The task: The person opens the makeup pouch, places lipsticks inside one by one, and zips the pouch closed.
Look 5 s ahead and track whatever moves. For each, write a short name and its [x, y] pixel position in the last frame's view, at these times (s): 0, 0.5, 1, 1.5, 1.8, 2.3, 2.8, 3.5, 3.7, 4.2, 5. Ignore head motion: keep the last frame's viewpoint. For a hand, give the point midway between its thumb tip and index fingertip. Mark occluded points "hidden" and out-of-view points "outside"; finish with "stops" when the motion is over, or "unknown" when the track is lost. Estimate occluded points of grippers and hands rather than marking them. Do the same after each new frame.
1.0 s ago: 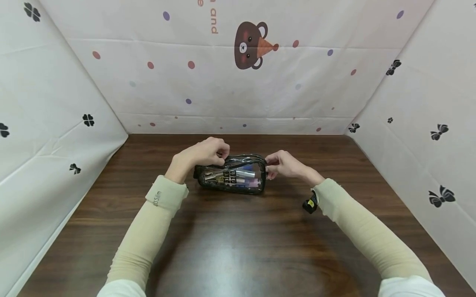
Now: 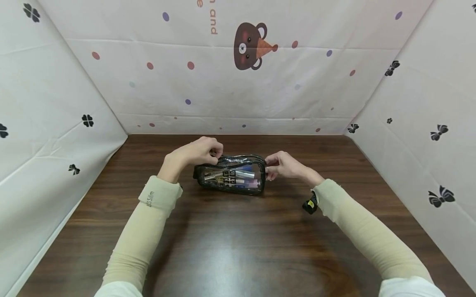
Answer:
left hand: [214, 159] [213, 158] [208, 157] [206, 157] [203, 156] [200, 155] [193, 156] stops
right hand: [265, 172] [265, 172] [265, 172] [266, 172] [266, 172] [265, 173] [267, 171] [267, 172] [268, 169] [229, 156] [211, 163]

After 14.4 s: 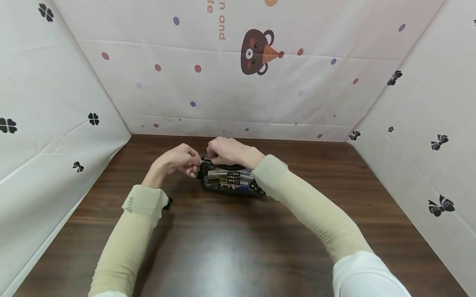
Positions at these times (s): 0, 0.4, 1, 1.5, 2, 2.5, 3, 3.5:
left hand: [200, 165] [201, 164] [201, 166] [200, 171] [198, 171] [213, 161] [217, 159] [213, 163]
right hand: [212, 162] [209, 161] [210, 162] [209, 162] [212, 161] [240, 147] [260, 146] [270, 148]

